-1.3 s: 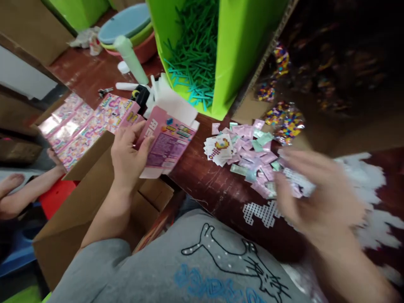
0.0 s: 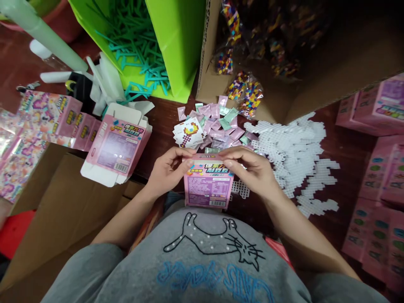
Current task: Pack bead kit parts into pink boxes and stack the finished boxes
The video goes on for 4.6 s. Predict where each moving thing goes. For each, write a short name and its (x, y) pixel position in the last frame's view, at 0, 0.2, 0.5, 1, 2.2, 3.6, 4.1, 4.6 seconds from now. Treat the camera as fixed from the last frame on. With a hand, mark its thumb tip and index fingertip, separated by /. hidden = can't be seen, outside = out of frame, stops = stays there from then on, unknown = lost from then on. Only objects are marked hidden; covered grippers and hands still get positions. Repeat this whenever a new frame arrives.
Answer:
pink bead kit box: (208, 181) (209, 182) (205, 183) (176, 173) (189, 178) (180, 178) (171, 178) (166, 166)
white pattern card: (190, 132) (190, 132) (190, 132) (185, 135) (246, 96) hidden (206, 154) (184, 138)
bag of colorful beads: (245, 91) (245, 91) (245, 91) (245, 91) (242, 86) (199, 150) (174, 145) (147, 133)
left hand: (193, 160)/(191, 157) (194, 165)/(191, 159) (187, 170)/(185, 167) (152, 164)/(148, 161) (202, 178)/(216, 157) (180, 173)/(175, 152) (169, 175)/(169, 155) (162, 163)/(159, 146)
right hand: (223, 164)/(221, 161) (221, 162)/(222, 162) (215, 148)/(205, 146) (187, 141)/(183, 127) (243, 100)/(248, 96) (209, 154)/(211, 143) (191, 157)/(194, 154) (176, 135)/(171, 128)

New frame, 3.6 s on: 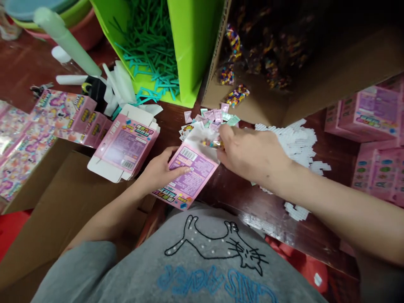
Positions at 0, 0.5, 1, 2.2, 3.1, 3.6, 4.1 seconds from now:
pink bead kit box: (187, 175) (180, 173) (176, 162) (164, 130) (173, 146) (176, 153) (220, 164)
white pattern card: hidden (211, 150) (190, 134) hidden hidden hidden hidden
bag of colorful beads: (211, 143) (192, 139) (170, 129) hidden hidden hidden hidden
teal plastic tool: hidden hidden hidden hidden (210, 92) (248, 87) (226, 125)
left hand: (188, 170)/(183, 151) (178, 170)/(178, 152) (172, 159)/(169, 144) (167, 149)/(155, 135) unknown
right hand: (217, 150)/(218, 141) (201, 153)/(202, 151) (187, 132)/(182, 127) (166, 144)/(161, 132) (203, 89)/(199, 83) (235, 106)/(247, 95) (233, 126)/(233, 125)

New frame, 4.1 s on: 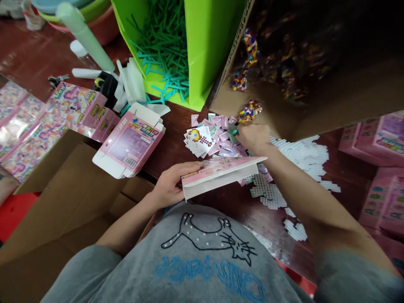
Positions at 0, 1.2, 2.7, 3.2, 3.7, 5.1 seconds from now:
pink bead kit box: (221, 174) (217, 174) (330, 166) hidden hidden outside
pink bead kit box: (129, 141) (129, 141) (129, 141) (135, 137) (132, 140) (207, 183)
left hand: (198, 191)/(201, 169) (221, 173)/(208, 151) (206, 161)/(204, 139) (151, 148)/(120, 129) (134, 140)/(114, 120) (193, 160)/(192, 152)
right hand: (240, 133)/(241, 132) (257, 177)/(261, 152) outside unknown

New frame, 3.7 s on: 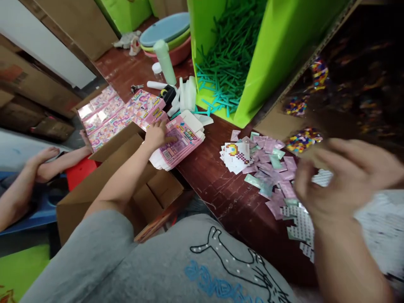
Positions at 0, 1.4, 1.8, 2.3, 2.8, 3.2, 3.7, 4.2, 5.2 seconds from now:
pink bead kit box: (175, 139) (249, 191) (243, 184) (217, 169) (220, 175) (218, 178) (226, 191) (230, 178) (220, 174)
white pattern card: (236, 154) (236, 154) (236, 154) (234, 150) (240, 148) (307, 145) (323, 159) (317, 188) (228, 155)
bag of colorful beads: (304, 140) (304, 140) (304, 140) (304, 140) (304, 140) (325, 139) (359, 164) (302, 176) hidden
left hand: (177, 139)/(167, 120) (230, 169)/(229, 162) (233, 171)/(226, 167) (202, 157)/(196, 157) (203, 160)/(197, 160) (202, 162)/(196, 159) (211, 182)/(232, 177) (213, 177)/(221, 164) (219, 180)/(215, 157)
right hand: (283, 155)/(290, 148) (263, 189)/(263, 174) (255, 174)/(254, 177) (234, 157)/(230, 141) (240, 149)/(238, 145) (296, 134)/(311, 139) (309, 163)/(329, 163) (306, 181)/(316, 176) (229, 155)/(230, 144)

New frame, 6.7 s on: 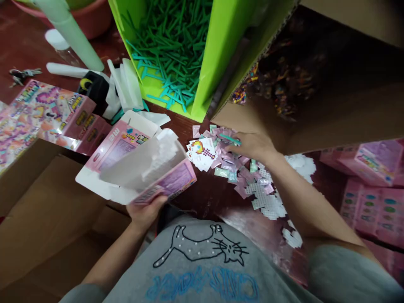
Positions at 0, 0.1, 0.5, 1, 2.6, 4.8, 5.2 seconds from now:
pink bead kit box: (155, 173) (164, 176) (217, 195) (248, 203) (256, 236) hidden hidden
pink bead kit box: (120, 145) (120, 145) (120, 145) (120, 145) (120, 145) (125, 153) (131, 151)
teal plastic tool: (230, 140) (226, 143) (312, 143) (257, 204) hidden hidden hidden
right hand: (224, 145)/(230, 140) (225, 151)/(231, 143) (274, 154)/(272, 153) (283, 211)/(274, 208) (261, 210)/(263, 202) unknown

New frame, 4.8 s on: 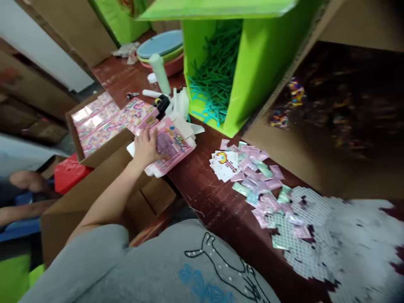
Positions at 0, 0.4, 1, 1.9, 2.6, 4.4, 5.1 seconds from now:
pink bead kit box: (165, 145) (169, 146) (166, 144) (232, 206) (244, 210) (199, 190) (203, 184)
white pattern card: (227, 162) (227, 162) (227, 162) (227, 162) (227, 162) (271, 123) (289, 207)
bag of colorful beads: hidden hidden hidden (287, 121) (287, 121) (303, 92) (282, 190)
left hand: (172, 156)/(155, 129) (170, 160)/(157, 132) (166, 149)/(158, 124) (221, 200)/(226, 174) (235, 192)/(234, 184) (185, 173)/(181, 169) (257, 172)/(253, 168)

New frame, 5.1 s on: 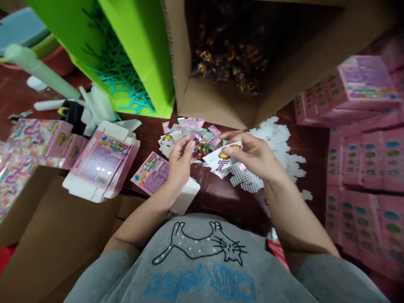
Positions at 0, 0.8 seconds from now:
pink bead kit box: (158, 178) (174, 182)
white pattern card: (223, 156) (276, 151)
bag of colorful beads: (201, 146) (269, 140)
left hand: (193, 141)/(193, 140) (180, 192)/(184, 157)
right hand: (216, 151)/(221, 151) (264, 153)/(257, 145)

